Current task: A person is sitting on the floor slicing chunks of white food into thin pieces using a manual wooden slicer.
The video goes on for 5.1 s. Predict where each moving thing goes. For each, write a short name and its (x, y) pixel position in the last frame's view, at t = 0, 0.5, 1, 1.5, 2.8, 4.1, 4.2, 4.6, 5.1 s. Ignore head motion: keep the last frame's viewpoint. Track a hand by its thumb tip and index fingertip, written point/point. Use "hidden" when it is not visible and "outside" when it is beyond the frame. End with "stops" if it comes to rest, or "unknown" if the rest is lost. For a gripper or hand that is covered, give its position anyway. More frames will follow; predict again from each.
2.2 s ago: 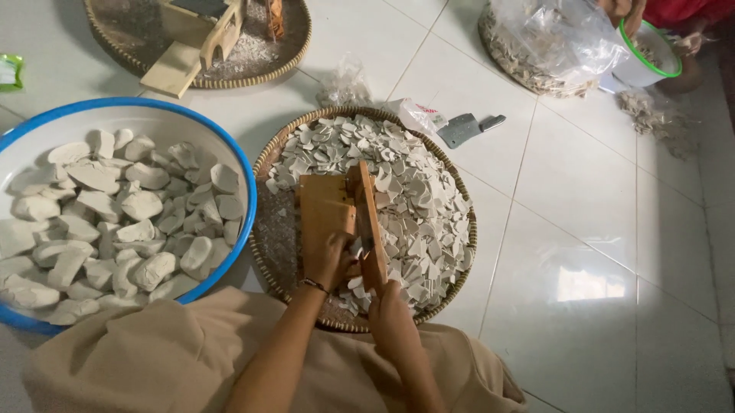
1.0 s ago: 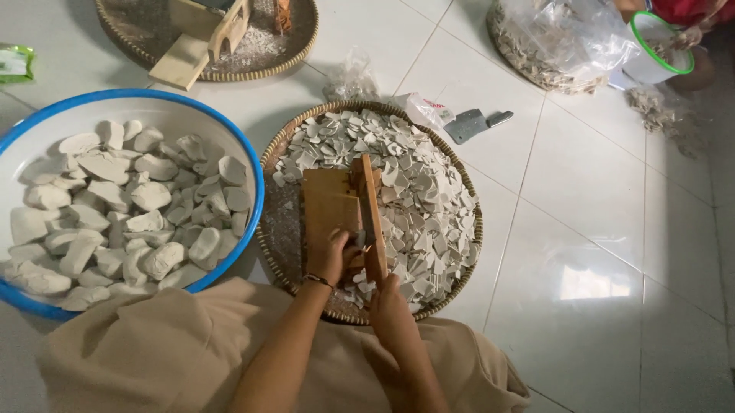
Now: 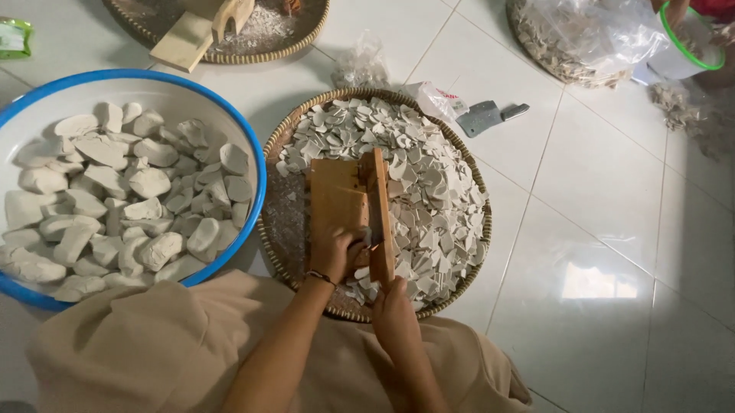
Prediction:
left hand: (363, 240)/(365, 229) (364, 243)/(350, 248) (368, 242)/(365, 237) (368, 238)/(367, 234) (359, 239)/(362, 245) (368, 237)/(364, 230) (365, 237)/(367, 234) (359, 234)/(364, 226) (359, 232)/(358, 228)

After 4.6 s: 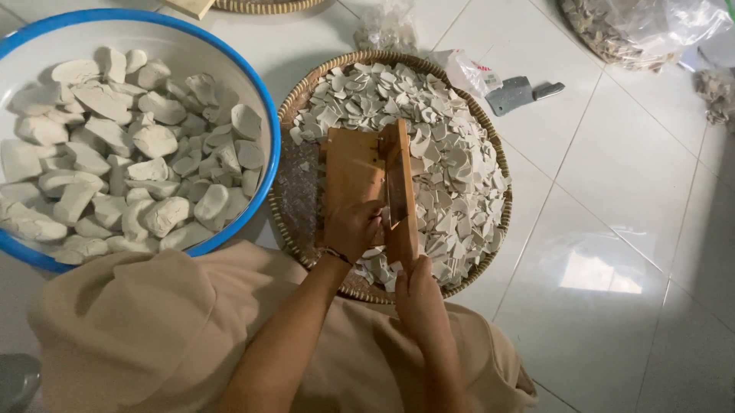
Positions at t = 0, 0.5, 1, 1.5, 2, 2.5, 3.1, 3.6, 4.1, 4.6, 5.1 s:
left hand: (378, 214)/(384, 205) (378, 212)/(377, 207) (374, 218)/(363, 226) (384, 212)/(380, 227) (385, 212)/(375, 216) (383, 215)/(381, 214) (381, 209)/(378, 213) (387, 210)/(385, 213) (387, 208)/(386, 211) (377, 211)/(376, 214) (382, 213)/(382, 207)
right hand: (405, 276)/(409, 277) (394, 279)/(399, 278) (390, 277)/(397, 273) (405, 277)/(407, 280) (398, 277)/(401, 277) (393, 280)/(397, 277) (395, 276)/(398, 273) (402, 271)/(403, 275) (400, 277)/(402, 277) (397, 278)/(400, 275) (393, 279)/(398, 273)

